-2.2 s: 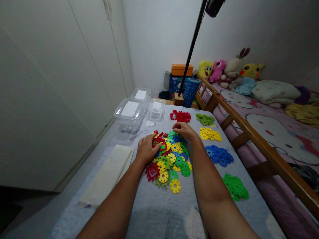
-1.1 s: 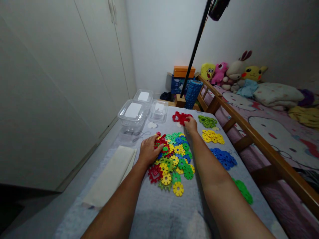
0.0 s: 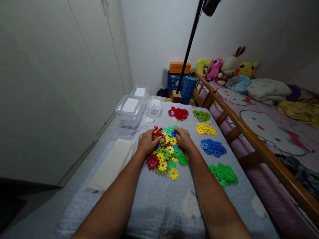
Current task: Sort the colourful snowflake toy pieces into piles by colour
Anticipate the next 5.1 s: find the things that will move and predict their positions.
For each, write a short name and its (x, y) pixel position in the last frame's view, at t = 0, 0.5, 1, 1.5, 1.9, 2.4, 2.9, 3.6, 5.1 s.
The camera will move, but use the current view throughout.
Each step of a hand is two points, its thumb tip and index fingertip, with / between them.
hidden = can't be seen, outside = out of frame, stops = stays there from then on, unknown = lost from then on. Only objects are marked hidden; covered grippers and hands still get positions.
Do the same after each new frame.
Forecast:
blue snowflake piece: (175, 133) (174, 135) (201, 138) (222, 148) (219, 146) (218, 146) hidden hidden hidden
blue snowflake piece: hidden hidden hidden hidden hidden hidden (184, 147) (192, 144) hidden
right hand: (177, 135)/(172, 131) (175, 136)/(171, 134) (203, 137)/(200, 134) (225, 147)/(224, 146) (222, 147)/(220, 146) (220, 145)/(219, 144) (187, 149)/(183, 144) (197, 145)/(195, 145) (188, 147)/(185, 143)

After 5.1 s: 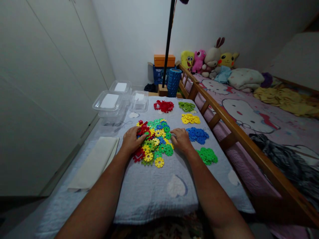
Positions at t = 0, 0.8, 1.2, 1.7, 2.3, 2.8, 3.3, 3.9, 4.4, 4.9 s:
green snowflake piece: (169, 135) (175, 135) (199, 143) (197, 152) hidden hidden hidden hidden hidden hidden
green snowflake piece: hidden (169, 151) (169, 151) (169, 151) (169, 151) (169, 148) (169, 146) (203, 148) (206, 153) (210, 153)
left hand: (146, 135)/(142, 129) (146, 134)/(143, 129) (146, 134)/(142, 129) (146, 134)/(142, 128) (145, 135)/(142, 129) (144, 134)/(142, 128) (158, 155)/(156, 135) (160, 161)/(159, 145) (156, 155)/(155, 144) (156, 156)/(155, 145)
right hand: (173, 137)/(170, 134) (178, 135)/(175, 133) (201, 141)/(199, 140) (197, 152)/(195, 152) (183, 146)/(180, 143) (169, 149)/(168, 145) (171, 145)/(170, 144) (203, 145)/(202, 145) (208, 153)/(207, 153) (210, 156)/(208, 151)

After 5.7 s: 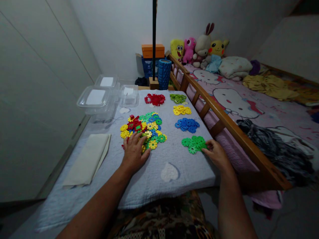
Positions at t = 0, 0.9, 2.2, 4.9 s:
green snowflake piece: (161, 139) (162, 139) (191, 143) hidden
left hand: (148, 148)/(147, 138) (148, 148)/(142, 135) (149, 150)/(143, 135) (142, 142)/(140, 134)
right hand: (202, 149)/(204, 146) (164, 143)/(161, 138) (191, 144)/(190, 144) (187, 111)/(186, 110)

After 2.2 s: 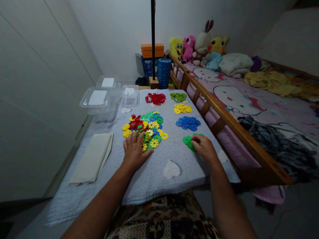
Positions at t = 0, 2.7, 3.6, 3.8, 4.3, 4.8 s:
yellow snowflake piece: (165, 136) (165, 136) (162, 133) (161, 133) (162, 132) (182, 107)
left hand: (151, 148)/(145, 133) (144, 141)/(141, 133) (141, 139)/(138, 132) stops
right hand: (193, 142)/(191, 141) (188, 109)/(186, 108) (163, 131)/(161, 131) (162, 132)/(161, 131) (163, 134)/(163, 132) (182, 108)/(184, 106)

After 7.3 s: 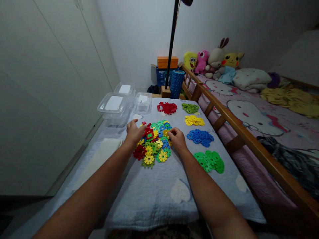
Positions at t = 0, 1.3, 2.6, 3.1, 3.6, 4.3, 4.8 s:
yellow snowflake piece: (168, 134) (192, 120) hidden hidden hidden hidden hidden
blue snowflake piece: hidden hidden (162, 131) (166, 129) (199, 133) (200, 134) hidden
left hand: (146, 125)/(139, 121) (148, 137)/(145, 131) stops
right hand: (169, 133)/(170, 134) (193, 120)/(191, 120) (160, 134)/(160, 129) (164, 132)/(164, 130) (200, 132)/(200, 132) (203, 134)/(201, 133) (176, 136)/(173, 135)

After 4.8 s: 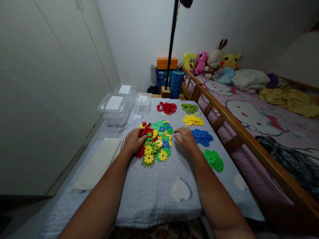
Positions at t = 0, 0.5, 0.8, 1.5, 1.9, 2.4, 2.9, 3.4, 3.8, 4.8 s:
green snowflake piece: hidden (167, 139) (169, 139) (205, 146) (209, 154) (208, 156) hidden hidden hidden hidden
blue snowflake piece: hidden hidden hidden (166, 146) (166, 146) (166, 146) (165, 145) (172, 141) (205, 132) (208, 138)
right hand: (175, 135)/(173, 134) (167, 141)/(165, 137) (169, 140)/(169, 139) (206, 145)/(205, 144) (211, 156)/(210, 157) (204, 147)/(201, 145) (165, 149)/(165, 143) (175, 141)/(173, 140) (206, 132)/(206, 130) (211, 139)/(210, 137)

